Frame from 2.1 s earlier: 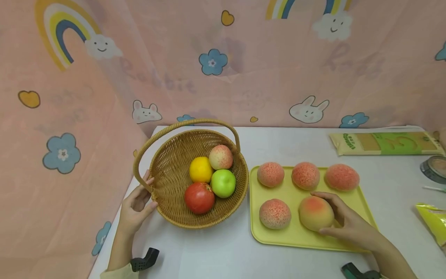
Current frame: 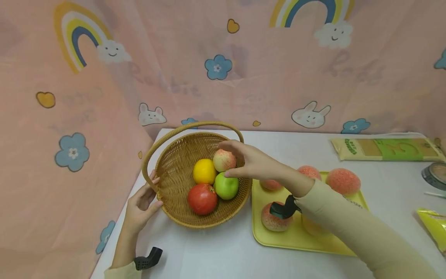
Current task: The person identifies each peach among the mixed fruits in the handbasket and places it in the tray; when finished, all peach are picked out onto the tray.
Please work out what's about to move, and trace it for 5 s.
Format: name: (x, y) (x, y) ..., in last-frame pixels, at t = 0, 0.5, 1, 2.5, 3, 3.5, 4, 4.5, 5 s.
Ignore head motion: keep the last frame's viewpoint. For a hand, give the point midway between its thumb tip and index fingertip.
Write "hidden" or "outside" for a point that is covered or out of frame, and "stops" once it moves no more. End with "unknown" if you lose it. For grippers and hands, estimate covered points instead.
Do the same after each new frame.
speckled pink peach: (224, 160) (224, 160) (223, 163) (221, 168) (219, 173) (216, 175) (215, 175) (211, 171) (211, 169)
right hand: (227, 159) (211, 148) (216, 153) (224, 160) (220, 169) (220, 174) (220, 174) (216, 171) (219, 167)

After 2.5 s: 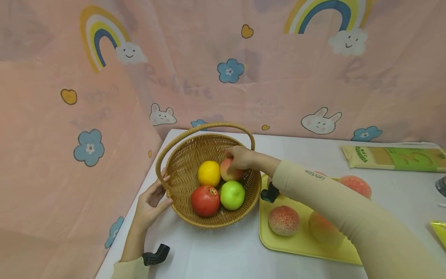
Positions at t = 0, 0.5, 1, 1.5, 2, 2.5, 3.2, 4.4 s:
speckled pink peach: (231, 170) (229, 175) (226, 176) (225, 177) (222, 172) (224, 170) (318, 182) (370, 232)
right hand: (233, 162) (229, 171) (229, 175) (229, 175) (225, 172) (230, 168) (328, 180) (377, 226)

